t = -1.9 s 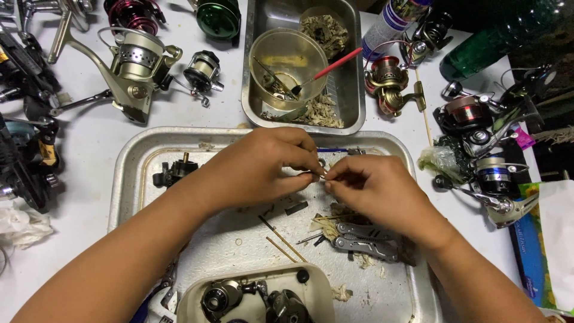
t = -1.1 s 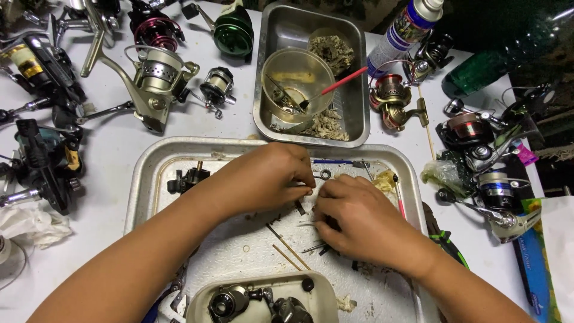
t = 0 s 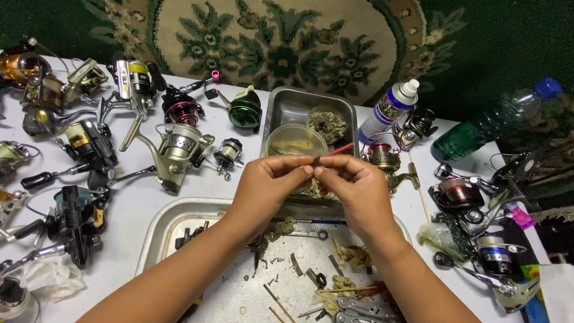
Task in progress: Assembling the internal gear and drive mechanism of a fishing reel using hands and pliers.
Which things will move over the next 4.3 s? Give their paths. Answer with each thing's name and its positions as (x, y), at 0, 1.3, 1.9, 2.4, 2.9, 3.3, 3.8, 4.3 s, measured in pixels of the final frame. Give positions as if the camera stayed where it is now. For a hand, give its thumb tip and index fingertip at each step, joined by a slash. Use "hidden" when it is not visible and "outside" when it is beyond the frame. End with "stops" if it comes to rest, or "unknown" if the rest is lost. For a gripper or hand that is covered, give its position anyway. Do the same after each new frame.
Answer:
small dark sandpaper strip: (316, 162) (311, 177) (311, 173) (314, 176) (313, 179) stops
left hand: (314, 170)/(315, 158) (307, 183)/(313, 173) (304, 180)/(308, 169) (308, 181)/(309, 169) (309, 184)/(311, 170) (306, 182)/(311, 170) stops
right hand: (315, 171)/(320, 161) (314, 181)/(315, 175) (313, 184)/(312, 175) (313, 184)/(315, 174) (316, 183)/(315, 182) (313, 184)/(310, 184) (315, 186)/(311, 187) (312, 188)/(305, 190)

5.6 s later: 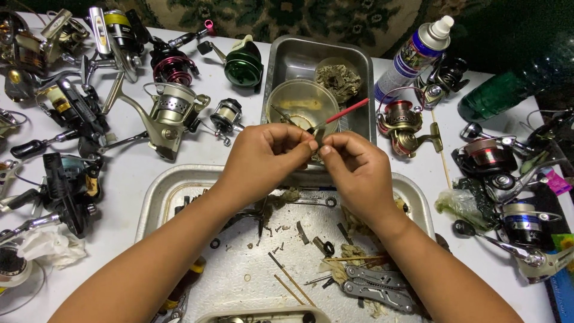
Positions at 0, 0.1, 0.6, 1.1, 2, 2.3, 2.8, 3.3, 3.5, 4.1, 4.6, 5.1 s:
right hand: (324, 144)/(320, 146) (324, 146)/(319, 148) (322, 148)/(320, 150) (326, 144)/(323, 147) (322, 146)/(319, 148) (326, 145)/(321, 147) (327, 147)/(322, 146) (318, 155)/(316, 157) (318, 153)/(316, 158) (323, 149)/(317, 150) (325, 147)/(320, 149) (324, 149)/(318, 154)

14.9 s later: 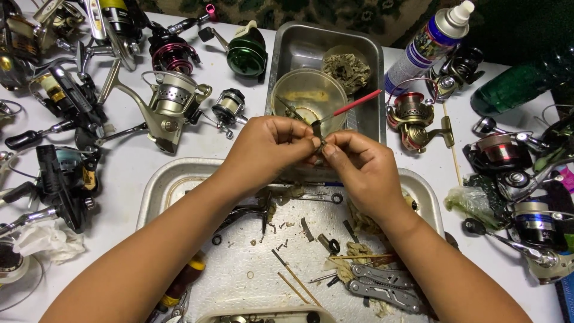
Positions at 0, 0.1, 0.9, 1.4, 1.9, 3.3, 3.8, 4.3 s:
right hand: (326, 146)/(320, 147) (332, 141)/(326, 142) (333, 140)/(330, 139) (333, 138)/(331, 128) (336, 140)/(335, 129) (330, 146)/(331, 139) (330, 147)/(330, 140) (332, 142)/(333, 134)

